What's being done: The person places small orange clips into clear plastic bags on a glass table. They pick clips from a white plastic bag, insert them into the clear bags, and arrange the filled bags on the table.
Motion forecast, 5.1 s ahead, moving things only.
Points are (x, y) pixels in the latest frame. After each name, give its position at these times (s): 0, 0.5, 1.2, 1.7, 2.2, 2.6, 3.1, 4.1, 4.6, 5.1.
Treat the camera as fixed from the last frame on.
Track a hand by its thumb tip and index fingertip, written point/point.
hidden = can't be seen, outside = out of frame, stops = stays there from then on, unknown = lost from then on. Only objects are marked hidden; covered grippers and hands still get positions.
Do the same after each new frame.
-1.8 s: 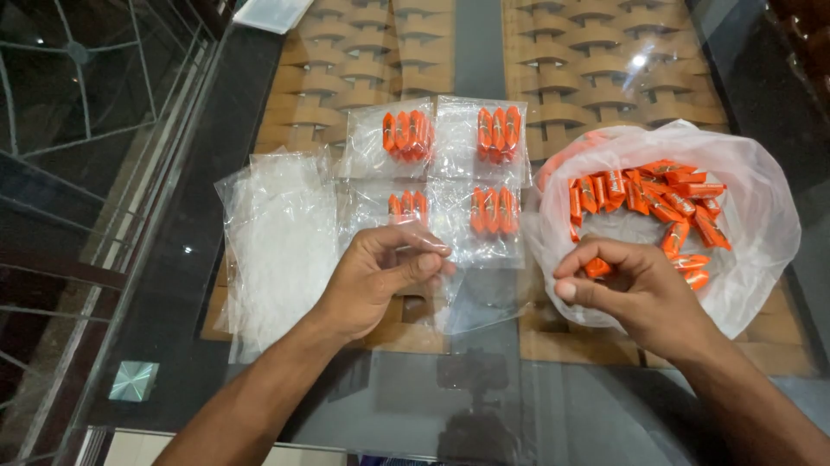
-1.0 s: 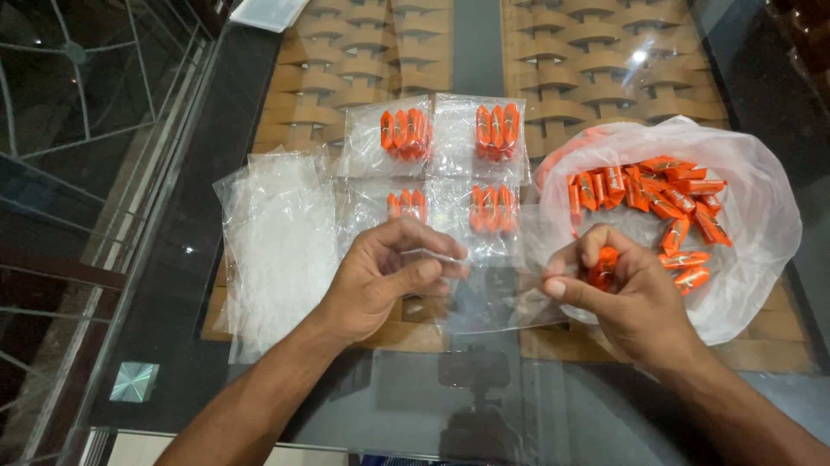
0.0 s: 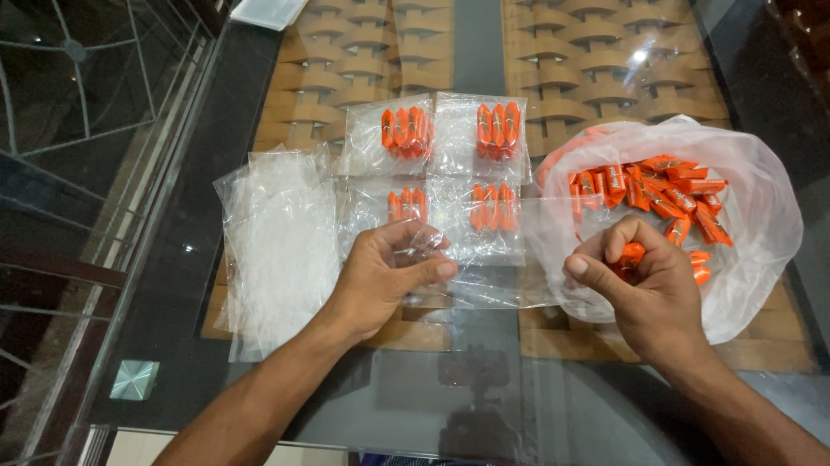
clear plastic bag: (495, 254) (501, 241) (491, 237) (491, 237) (491, 234) (491, 234) (491, 234) (494, 236) (504, 251) (528, 247)
orange wrapped clip: (629, 256) (629, 241) (625, 233) (603, 238) (580, 243) (636, 224) (584, 241) (569, 249) (552, 251) (548, 248)
left hand: (451, 268)/(440, 250) (440, 245)/(439, 243) (434, 240)/(432, 237) (440, 244)/(437, 239) (431, 239)/(420, 230) (434, 240)/(427, 234) (435, 239)/(424, 233) (434, 239)/(426, 232) (434, 248)/(432, 205) (461, 263)/(468, 244)
right hand: (574, 262)/(617, 266) (610, 256)/(609, 242) (610, 237)/(618, 208) (595, 254)/(602, 222) (585, 263)/(610, 252) (649, 236)/(643, 207) (588, 260)/(603, 228) (585, 261)/(584, 235) (580, 259)/(573, 236) (573, 264)/(567, 234)

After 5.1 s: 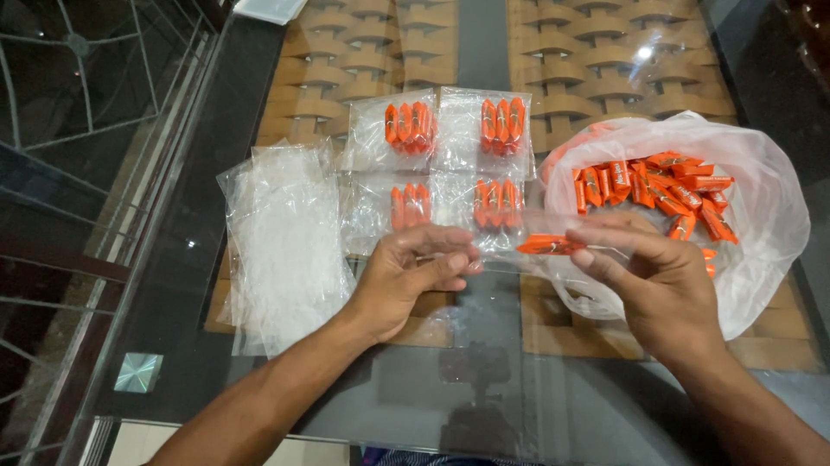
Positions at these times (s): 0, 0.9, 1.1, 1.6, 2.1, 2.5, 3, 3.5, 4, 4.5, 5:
clear plastic bag: (532, 243) (516, 265) (510, 273) (505, 270) (523, 239) (528, 259) (524, 260) (524, 254) (518, 220) (496, 217) (496, 213)
orange wrapped clip: (551, 245) (477, 262) (458, 254) (472, 263) (500, 254) (488, 258) (480, 267) (472, 269) (443, 241) (426, 230) (426, 233)
orange wrapped clip: (709, 271) (709, 271) (709, 271) (709, 271) (709, 271) (709, 271) (709, 271) (709, 271) (709, 271) (709, 271) (693, 251)
orange wrapped clip: (708, 254) (708, 254) (708, 254) (708, 254) (708, 254) (708, 254) (708, 254) (708, 254) (708, 254) (708, 254) (637, 237)
left hand: (463, 259)/(471, 241) (489, 272)/(492, 246) (487, 269)/(489, 245) (495, 283)/(486, 257) (482, 264)/(487, 228) (483, 267)/(478, 235) (487, 274)/(487, 252) (484, 273)/(486, 254) (449, 240)/(449, 223) (434, 229)/(433, 212) (435, 231)/(434, 215)
right hand: (577, 261)/(571, 231) (547, 280)/(502, 263) (627, 284)/(490, 258) (513, 303)/(498, 268) (534, 288)/(537, 257) (519, 296)/(522, 248) (516, 292)/(519, 266) (520, 303)/(512, 270) (616, 237)/(622, 254) (671, 264)/(663, 244) (640, 262)/(637, 235)

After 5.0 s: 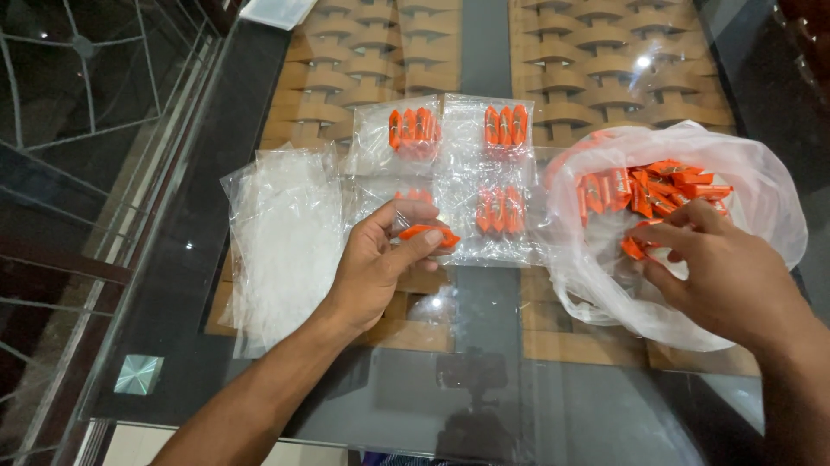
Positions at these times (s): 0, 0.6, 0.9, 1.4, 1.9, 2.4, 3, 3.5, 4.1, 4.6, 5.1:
clear plastic bag: (499, 217) (502, 218) (504, 219) (505, 220) (508, 219) (513, 218) (510, 243) (514, 252) (517, 267) (515, 269) (514, 236)
orange wrapped clip: (429, 236) (430, 235) (428, 235) (430, 233) (429, 234) (434, 240) (454, 260) (449, 259) (452, 268) (459, 279) (450, 257)
orange wrapped clip: (682, 259) (675, 232) (658, 219) (626, 231) (595, 242) (547, 238) (503, 248) (492, 253) (462, 259) (453, 265) (439, 239)
left hand: (439, 234)/(438, 219) (440, 234)/(439, 217) (440, 234)/(439, 219) (440, 234)/(439, 215) (442, 233)/(439, 219) (446, 238)/(443, 224) (469, 266)/(472, 236) (473, 263)/(477, 239) (475, 270)/(486, 246) (482, 280)/(481, 249) (451, 245)/(453, 221)
right hand: (640, 267)/(637, 241) (654, 238)/(666, 201) (656, 232)/(669, 201) (636, 249)/(636, 218) (621, 244)/(622, 231) (658, 269)/(586, 244) (567, 328)/(548, 255) (550, 335)/(525, 263) (538, 352)/(505, 273) (526, 350)/(492, 274) (589, 268)/(585, 253)

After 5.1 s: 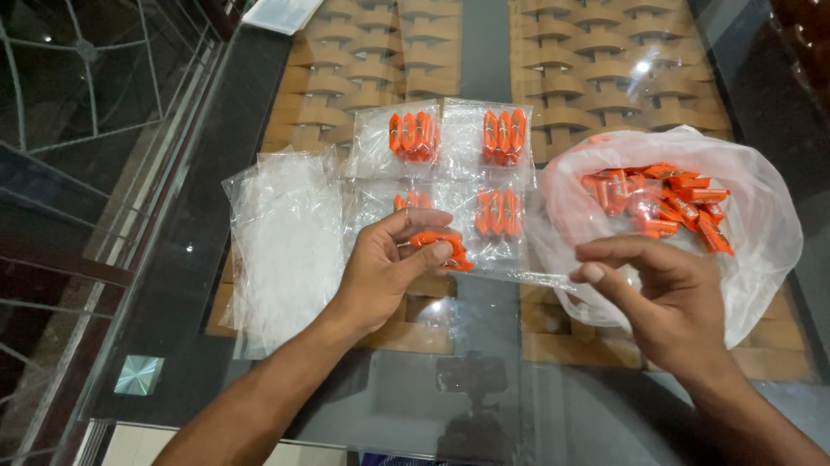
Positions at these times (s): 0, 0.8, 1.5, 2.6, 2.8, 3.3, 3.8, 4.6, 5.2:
clear plastic bag: (512, 239) (499, 201) (500, 208) (503, 219) (503, 222) (515, 238) (523, 273) (516, 279) (521, 281)
orange wrapped clip: (449, 260) (426, 239) (430, 245) (436, 252) (438, 253) (450, 271) (441, 279) (455, 297) (472, 296)
orange wrapped clip: (437, 242) (412, 227) (417, 232) (422, 239) (425, 240) (438, 256) (438, 270) (440, 280) (470, 284)
orange wrapped clip: (636, 239) (640, 238) (663, 220) (596, 240) (588, 244) (510, 252) (486, 264) (460, 267) (459, 266)
left hand: (449, 248)/(451, 224) (429, 238)/(428, 210) (436, 238)/(433, 222) (445, 246)/(442, 231) (447, 249)/(448, 227) (464, 267)/(468, 237) (482, 282)/(484, 255) (468, 273)/(474, 248) (476, 278)/(476, 258)
right hand: (586, 271)/(583, 257) (635, 260)/(632, 234) (657, 235)/(687, 215) (620, 251)/(622, 227) (622, 255)/(625, 237) (575, 343)/(545, 267) (556, 360)/(526, 274) (553, 363)/(507, 270) (545, 344)/(516, 263)

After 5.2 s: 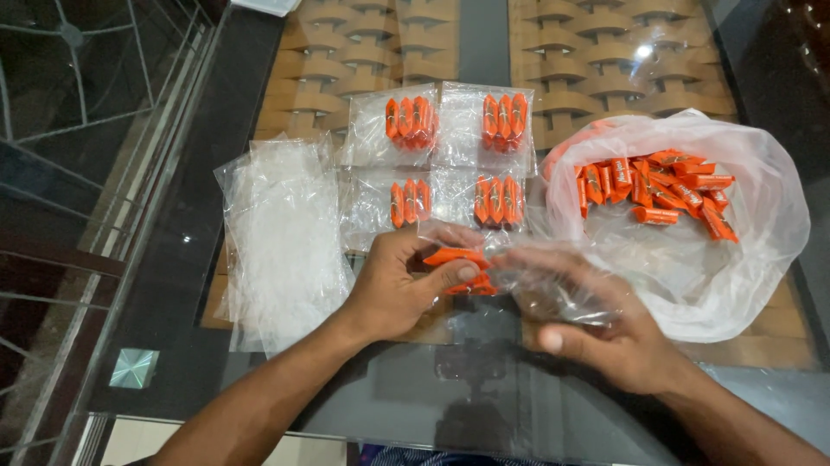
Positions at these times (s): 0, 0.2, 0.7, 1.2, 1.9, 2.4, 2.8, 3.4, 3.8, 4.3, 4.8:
clear plastic bag: (519, 272) (525, 246) (521, 214) (515, 189) (512, 267) (510, 262) (510, 262) (502, 282) (488, 273) (379, 213) (377, 216)
orange wrapped clip: (469, 287) (458, 273) (448, 255) (446, 240) (473, 269) (491, 289) (497, 285) (486, 306) (494, 268) (382, 187) (382, 194)
orange wrapped clip: (467, 276) (456, 260) (445, 239) (436, 224) (505, 275) (510, 289) (517, 285) (511, 306) (514, 269) (400, 191) (397, 198)
orange wrapped clip: (455, 258) (445, 241) (437, 221) (424, 206) (487, 254) (529, 287) (537, 282) (537, 305) (535, 264) (418, 187) (413, 194)
left hand: (473, 269)/(473, 249) (459, 251)/(462, 218) (438, 227)/(439, 204) (423, 214)/(418, 194) (490, 289)/(487, 262) (475, 268)/(472, 261) (467, 264)/(472, 251) (469, 286)/(464, 281) (472, 280)/(457, 223) (371, 196)/(371, 180) (375, 199)/(366, 186)
right hand: (544, 336)/(514, 254) (563, 275)/(564, 250) (594, 236)/(610, 228) (670, 218)/(694, 190) (530, 290)/(525, 272) (552, 270)/(556, 255) (562, 263)/(566, 254) (529, 342)/(544, 232) (524, 290)/(528, 252) (527, 288)/(515, 246) (522, 294)/(507, 269)

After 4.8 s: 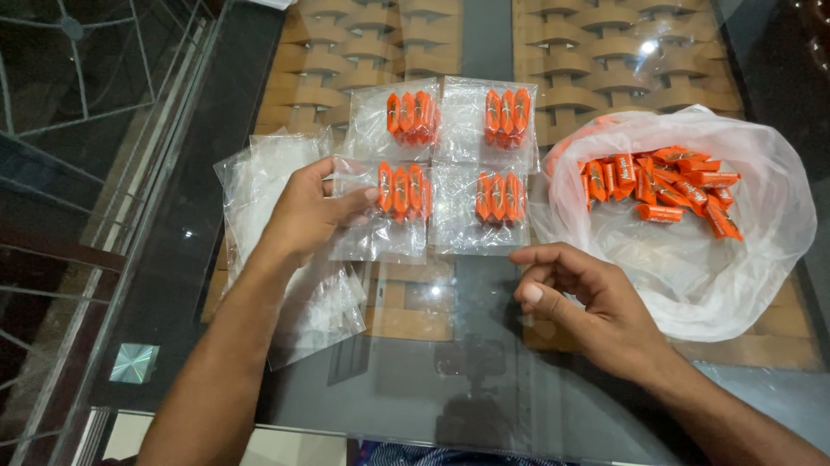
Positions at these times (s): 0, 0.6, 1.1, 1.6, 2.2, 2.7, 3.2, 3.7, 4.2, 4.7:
clear plastic bag: (380, 210) (379, 211) (381, 206) (384, 192) stops
clear plastic bag: (311, 304) (311, 304) (311, 304) (311, 304) (286, 259) (492, 264) (504, 251) (494, 233) (488, 216) (485, 215)
left hand: (378, 193)/(369, 180) (403, 223)/(387, 189) (403, 207)/(401, 182) (289, 249)/(280, 189) (300, 245)/(283, 225) (483, 291)/(455, 191) (442, 242)/(441, 236) (437, 232)/(430, 231) (425, 221)/(423, 221) (423, 218)/(419, 219)
right hand: (526, 290)/(511, 264) (525, 290)/(510, 264) (526, 294)/(510, 268) (678, 198)/(672, 183) (606, 257)/(596, 214) (568, 269)/(559, 258) (579, 246)/(583, 248) (703, 189)/(644, 183) (649, 245)/(660, 189) (632, 229)/(660, 210)

